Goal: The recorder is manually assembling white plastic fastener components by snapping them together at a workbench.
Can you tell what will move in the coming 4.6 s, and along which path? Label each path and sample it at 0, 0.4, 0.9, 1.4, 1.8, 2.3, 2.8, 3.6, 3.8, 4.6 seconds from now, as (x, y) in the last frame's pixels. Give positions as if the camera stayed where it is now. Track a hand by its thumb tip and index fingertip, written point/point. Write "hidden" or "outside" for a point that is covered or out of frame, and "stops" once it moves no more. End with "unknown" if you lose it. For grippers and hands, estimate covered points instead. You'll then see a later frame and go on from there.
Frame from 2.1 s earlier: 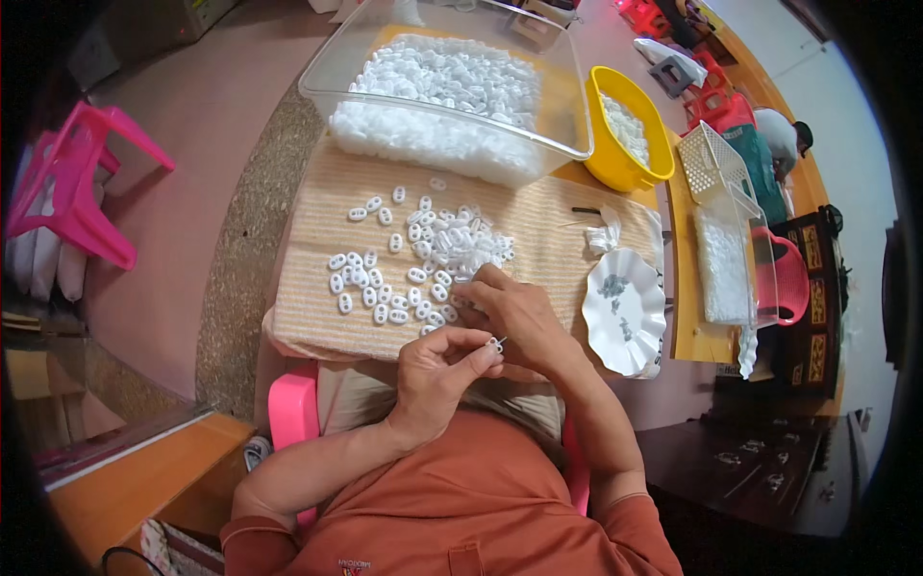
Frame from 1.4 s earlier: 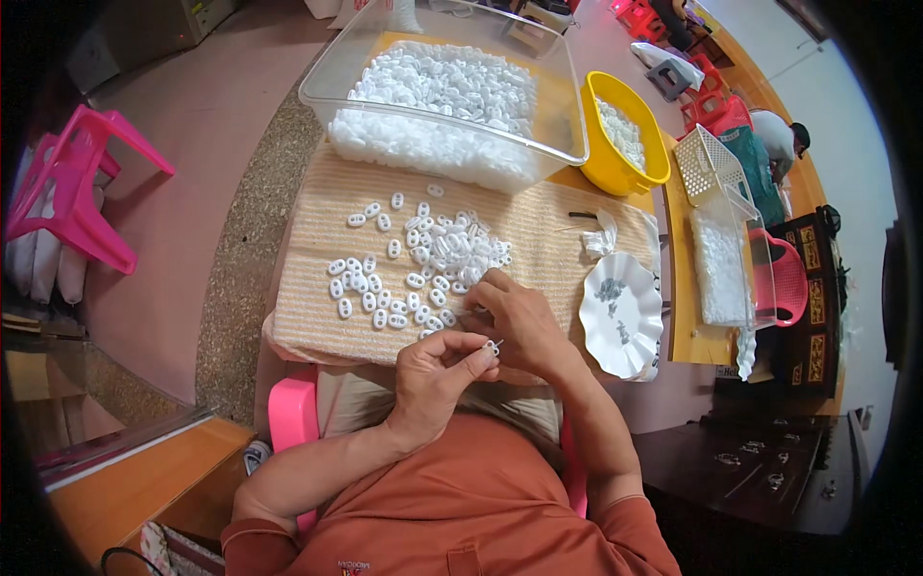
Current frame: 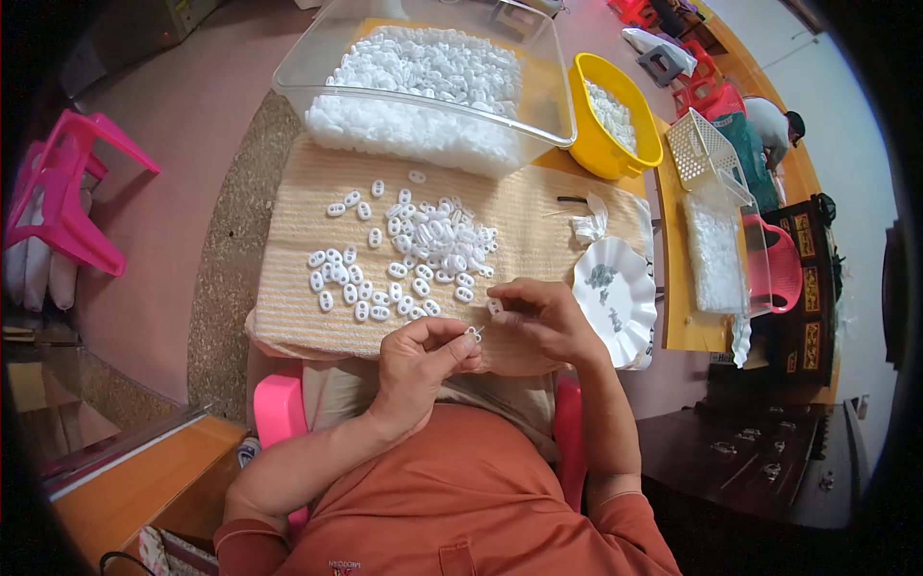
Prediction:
white oval fastener shell: (495, 307) (491, 319) (490, 320) (487, 327) (483, 331) (484, 332) (488, 336) stops
right hand: (499, 320)/(493, 295) (499, 327)/(485, 310) (501, 329)/(483, 311) (497, 338)/(480, 316) (495, 342)/(478, 322) (494, 341)/(478, 323) (495, 349)/(478, 329) stops

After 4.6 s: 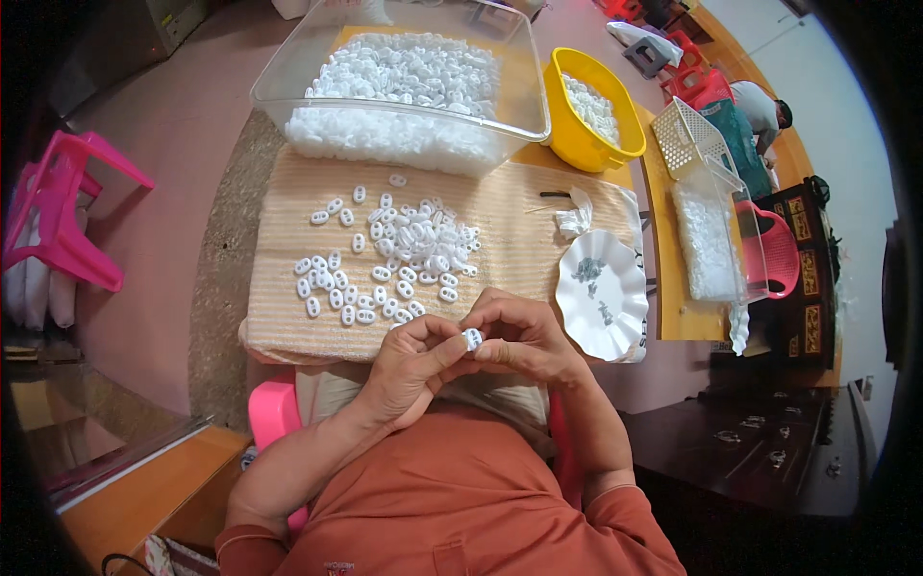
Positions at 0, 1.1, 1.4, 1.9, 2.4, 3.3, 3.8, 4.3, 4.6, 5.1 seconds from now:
white oval fastener shell: (472, 338) (582, 198) hidden hidden hidden hidden hidden hidden hidden hidden
left hand: (458, 340)/(460, 336) (462, 344)/(464, 338) (464, 345)/(467, 340) (466, 342)/(469, 338) (467, 342)/(471, 338) (465, 345)/(470, 343) (471, 354)/(475, 345) (471, 355)/(476, 345) (471, 354)/(475, 345) (467, 349)/(477, 336)
right hand: (479, 352)/(466, 331) (597, 216)/(592, 203) (627, 143)/(626, 133) (479, 288)/(474, 271) (484, 272)/(481, 265) (483, 358)/(485, 349) (564, 320)/(567, 305) (596, 295)/(598, 284) (596, 295)/(598, 288) (593, 296)/(592, 291)

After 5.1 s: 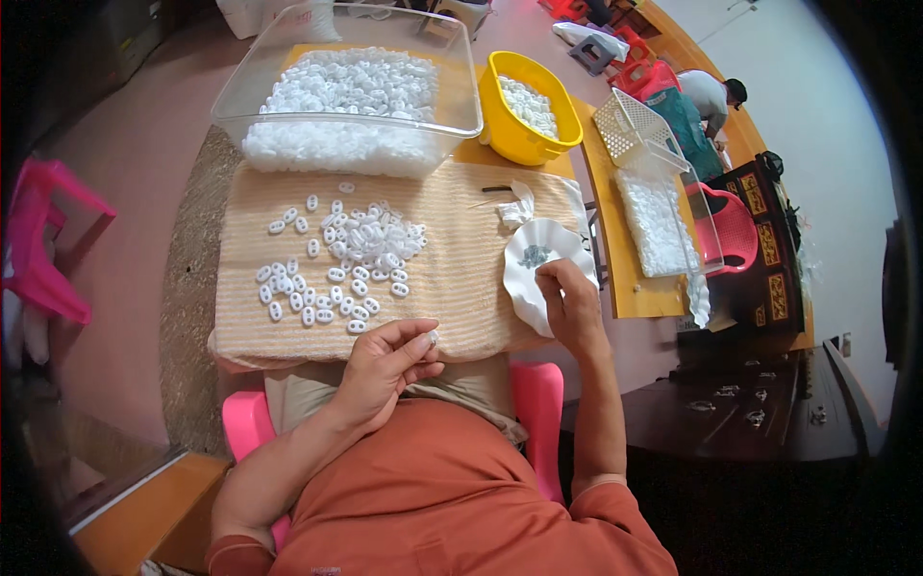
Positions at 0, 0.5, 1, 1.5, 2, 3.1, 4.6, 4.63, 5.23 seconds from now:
right hand: (542, 280)/(540, 276) (439, 321)/(441, 313) (440, 327)/(436, 325) (440, 329)/(434, 329) (441, 331)/(436, 331) (441, 330)/(437, 333) (448, 303)/(444, 297) (447, 295)/(443, 286) (430, 257)/(431, 250)

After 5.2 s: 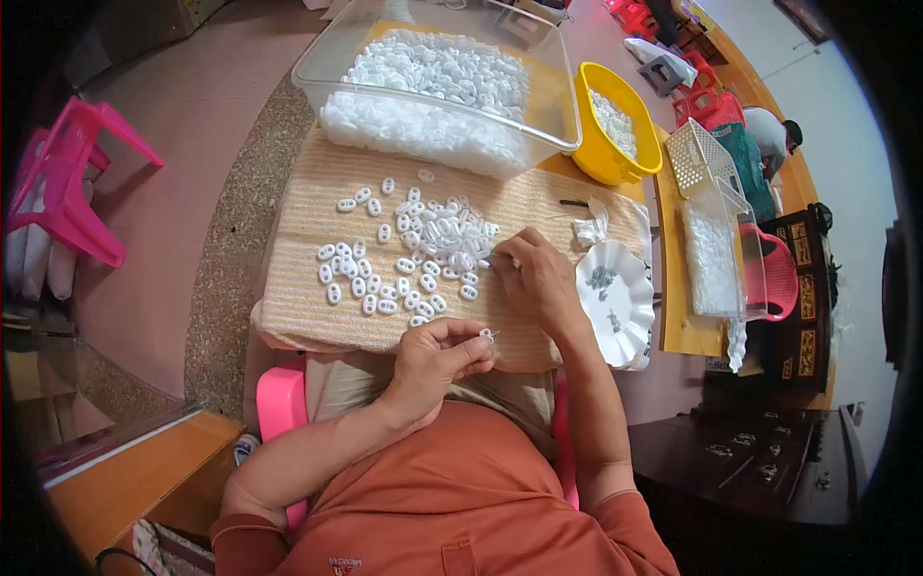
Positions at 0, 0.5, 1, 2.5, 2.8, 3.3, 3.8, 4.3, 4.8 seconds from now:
white oval fastener shell: (469, 292) (469, 292) (469, 292) (465, 295) (475, 299) (488, 305) (502, 311) (502, 320) (501, 324)
right hand: (503, 262)/(504, 255) (510, 273)/(510, 269) (505, 278)/(505, 274) (484, 305)/(479, 292) (483, 308)/(483, 295) (496, 312)/(485, 295) (507, 324)/(500, 300) (508, 333)/(495, 310) (509, 335)/(497, 315)

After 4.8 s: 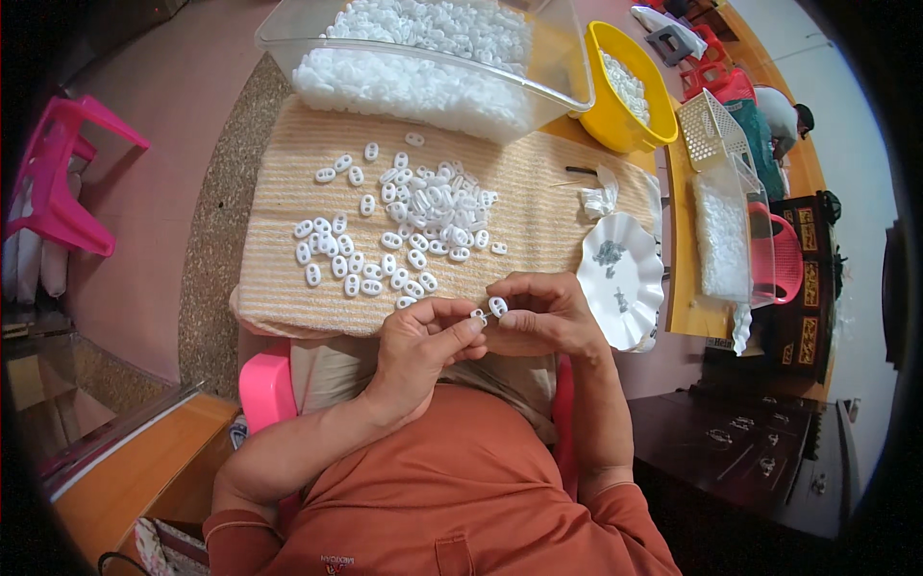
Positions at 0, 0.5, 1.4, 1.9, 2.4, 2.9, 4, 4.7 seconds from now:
white oval fastener shell: (498, 305) (498, 311) (493, 316) (489, 317) (492, 324) (490, 326) (499, 312) hidden
right hand: (507, 317)/(494, 293) (504, 323)/(492, 297) (500, 331)/(486, 302) (500, 333)/(484, 306) (500, 336)/(485, 314) (497, 339)/(484, 315) (505, 325)/(496, 301) (719, 151)/(728, 140)

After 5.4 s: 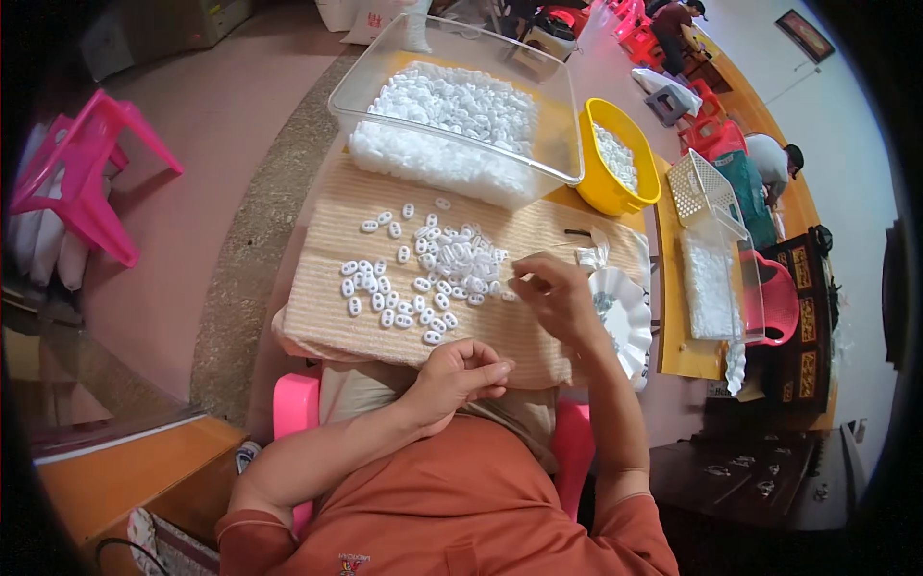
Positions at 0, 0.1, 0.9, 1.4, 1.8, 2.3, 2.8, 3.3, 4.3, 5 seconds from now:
left hand: (502, 366)/(497, 365) (501, 366)/(497, 364) (504, 367)/(498, 366) (503, 367)/(499, 365) (503, 366)/(498, 365) (503, 368)/(500, 365) (503, 367)/(496, 364) (503, 367)/(497, 365) (489, 347)/(493, 347) (486, 350)/(488, 340)
right hand: (518, 283)/(518, 269) (498, 294)/(496, 278) (466, 309)/(462, 299) (459, 299)/(461, 284) (462, 296)/(464, 282) (462, 297)/(462, 286) (474, 288)/(475, 282) (462, 283)/(469, 272) (497, 326)/(494, 316) (501, 349)/(490, 339)

